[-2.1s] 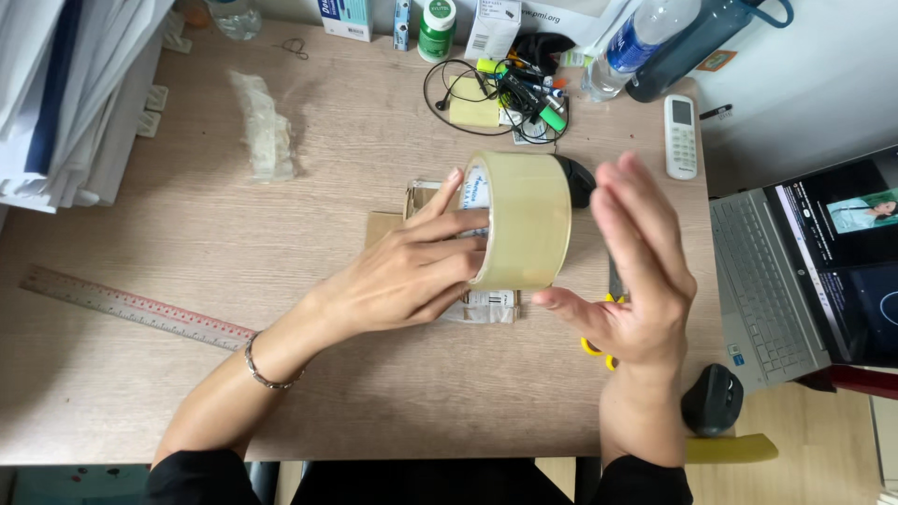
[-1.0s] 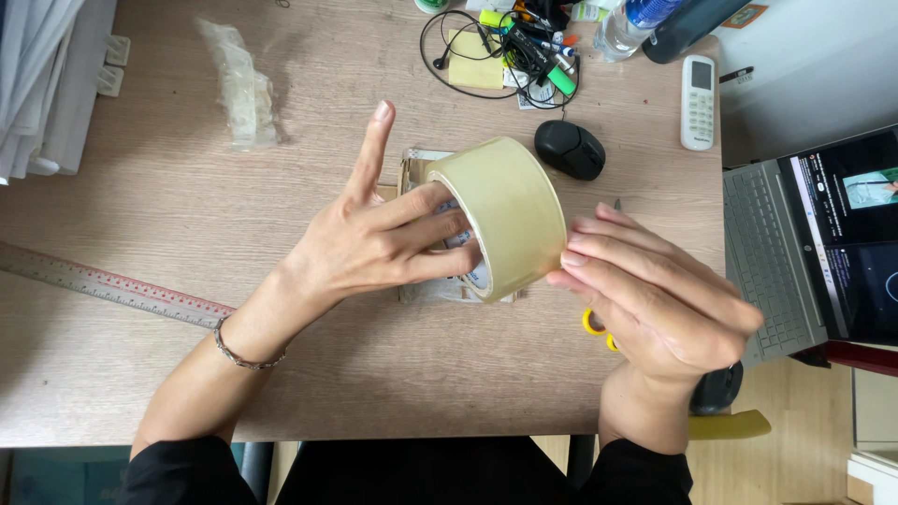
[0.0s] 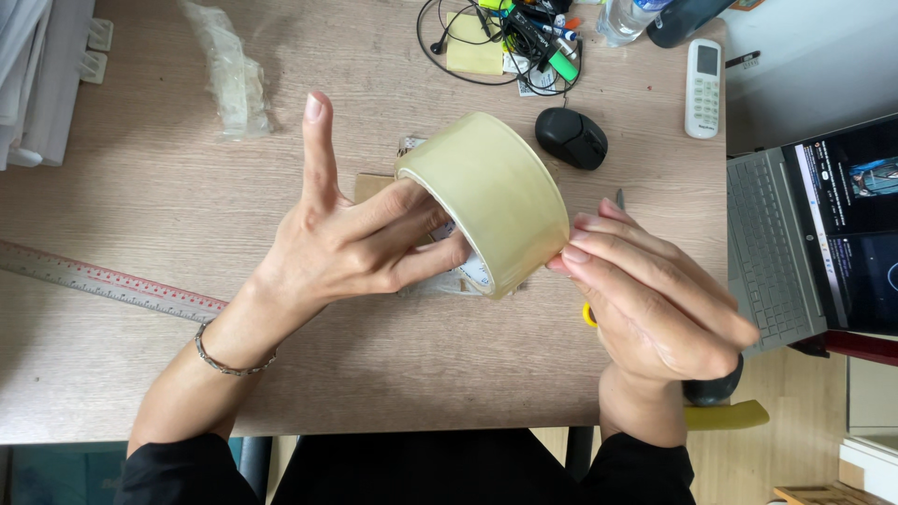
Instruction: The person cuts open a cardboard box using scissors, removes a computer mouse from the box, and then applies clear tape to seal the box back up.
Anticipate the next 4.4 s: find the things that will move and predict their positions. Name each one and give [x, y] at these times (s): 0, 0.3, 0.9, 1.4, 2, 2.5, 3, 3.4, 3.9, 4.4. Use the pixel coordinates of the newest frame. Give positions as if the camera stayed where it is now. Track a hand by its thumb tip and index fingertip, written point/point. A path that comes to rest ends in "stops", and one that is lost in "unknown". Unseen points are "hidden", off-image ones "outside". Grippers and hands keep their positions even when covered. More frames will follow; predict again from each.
roll of clear packing tape: [484, 205] [481, 203] [485, 210] [487, 216] [482, 202] [483, 202] [489, 186] [513, 186] [510, 184] [514, 202]
left hand: [426, 191]/[461, 221] [427, 185]/[461, 215] [425, 197]/[470, 230] [420, 201]/[467, 228] [425, 187]/[452, 216] [428, 187]/[449, 221] [438, 185]/[470, 199] [476, 207]/[502, 211] [469, 208]/[498, 214] [484, 221]/[491, 239]
right hand: [556, 246]/[575, 253] [556, 251]/[566, 251] [556, 257]/[584, 257] [571, 266]/[579, 256] [560, 264]/[594, 226] [564, 247]/[581, 249] [589, 199]/[585, 201] [622, 184]/[679, 92] [593, 168]/[602, 157] [622, 166]/[617, 161]

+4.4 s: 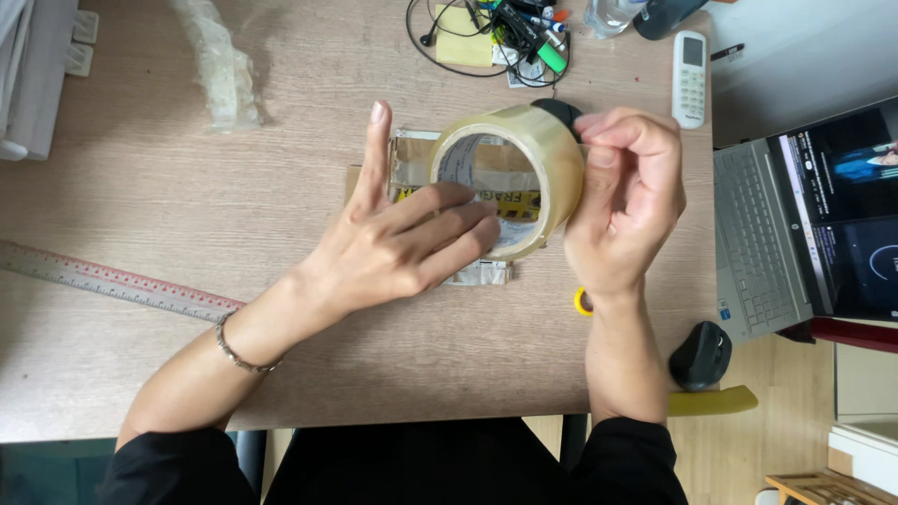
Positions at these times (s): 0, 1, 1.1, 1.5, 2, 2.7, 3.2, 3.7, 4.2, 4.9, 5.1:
roll of clear packing tape: [505, 181] [409, 204] [401, 210] [228, 198] [276, 181] [268, 177] [275, 178] [280, 181] [285, 179] [307, 178] [313, 179]
left hand: [477, 201]/[484, 219] [453, 234]/[385, 229] [437, 234]/[412, 221] [252, 210]/[209, 216] [316, 166]/[220, 167] [311, 171]/[234, 184] [319, 169]/[248, 187] [343, 160]/[339, 151] [324, 162]/[323, 169] [350, 173]/[339, 166] [350, 171]/[340, 164]
right hand: [611, 141]/[606, 137] [548, 143]/[567, 90] [551, 152]/[581, 83] [668, 204]/[709, 151] [614, 185]/[641, 151] [596, 194]/[626, 162] [590, 192]/[613, 165] [584, 183]/[584, 166] [579, 182]/[577, 180] [554, 188]/[555, 169] [545, 191]/[547, 174]

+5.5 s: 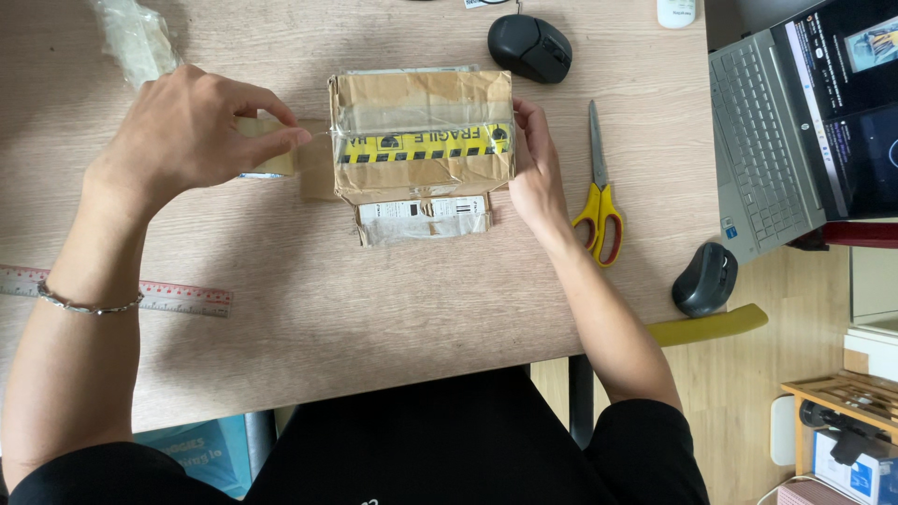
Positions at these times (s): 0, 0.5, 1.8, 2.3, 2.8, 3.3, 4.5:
roll of clear packing tape: [253, 144] [245, 151] [245, 167] [243, 170] [244, 171] [246, 170] [204, 156]
yellow-handled scissors: [600, 195] [600, 195] [598, 208] [435, 337] [354, 271] [334, 220] [352, 298]
left hand: [293, 132]/[284, 123] [293, 136]/[283, 138] [282, 146]/[290, 149] [301, 167]/[288, 161] [309, 170]/[291, 159] [309, 170]/[288, 158] [250, 131]/[201, 95]
right hand: [514, 116]/[500, 100] [509, 121]/[503, 107] [606, 241]/[619, 233] [463, 390]/[449, 372] [356, 336]/[372, 320] [331, 258]/[358, 281] [399, 307]/[396, 288]

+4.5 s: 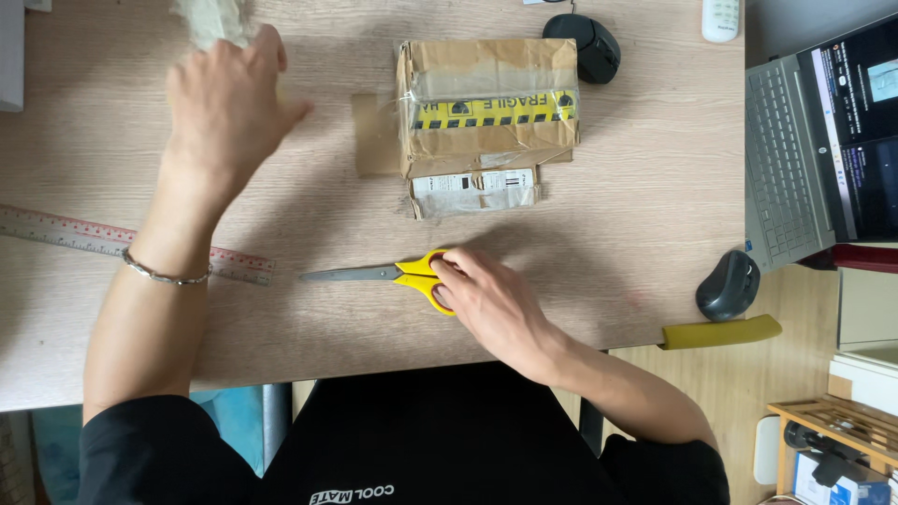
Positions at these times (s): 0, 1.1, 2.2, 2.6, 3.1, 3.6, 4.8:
left hand: [309, 102]/[268, 61] [428, 153]/[390, 65] [420, 112]/[437, 58] [417, 114]/[410, 55] [419, 192]/[375, 35] [397, 198]/[400, 133] [406, 198]/[400, 130]
right hand: [440, 288]/[439, 268] [545, 149]/[549, 82] [581, 97]/[585, 50] [572, 134]/[577, 91] [662, 92]/[600, 85] [580, 71]/outside [491, 142]/[476, 91]

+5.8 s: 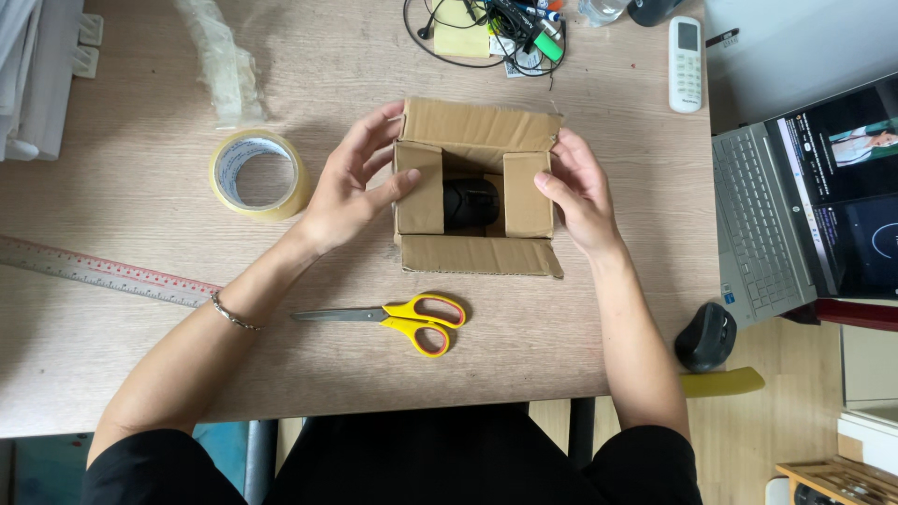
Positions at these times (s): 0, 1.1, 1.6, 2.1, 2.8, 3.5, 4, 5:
roll of clear packing tape: [261, 175] [261, 175] [261, 175] [261, 175] [261, 175] [274, 162] [383, 138] [428, 204]
left hand: [418, 176]/[403, 99] [388, 202]/[400, 186] [416, 278]/[402, 178] [403, 207]/[414, 169] [392, 229]/[418, 206] [305, 196]/[275, 192] [379, 225]/[381, 203] [419, 283]/[422, 257]
right hand: [543, 177]/[551, 126] [561, 193]/[533, 172] [534, 256]/[533, 165] [543, 197]/[535, 166] [545, 197]/[537, 166] [573, 219]/[569, 153] [544, 252]/[595, 162] [442, 276]/[467, 211]

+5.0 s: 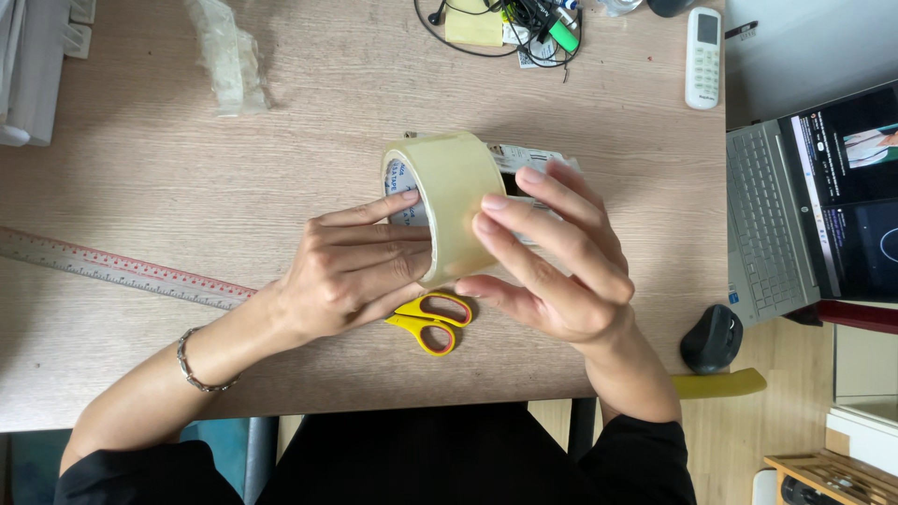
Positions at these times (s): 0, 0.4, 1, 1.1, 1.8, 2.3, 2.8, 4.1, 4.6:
roll of clear packing tape: [443, 209] [444, 219] [435, 224] [437, 228] [439, 232] [430, 226] [428, 219] [433, 237] [435, 233]
left hand: [431, 291]/[434, 263] [429, 270]/[446, 267] [415, 275]/[439, 270] [423, 281]/[438, 276] [423, 288]/[435, 286] [408, 276]/[432, 274] [408, 268]/[424, 267] [399, 273]/[411, 280] [428, 288]/[412, 276]
right hand: [456, 285]/[486, 219] [518, 261]/[524, 227] [481, 290]/[516, 241] [484, 289]/[515, 247] [494, 284]/[514, 272] [504, 266]/[517, 259] [510, 254]/[520, 244] [521, 269]/[534, 262] [527, 264]/[536, 257]

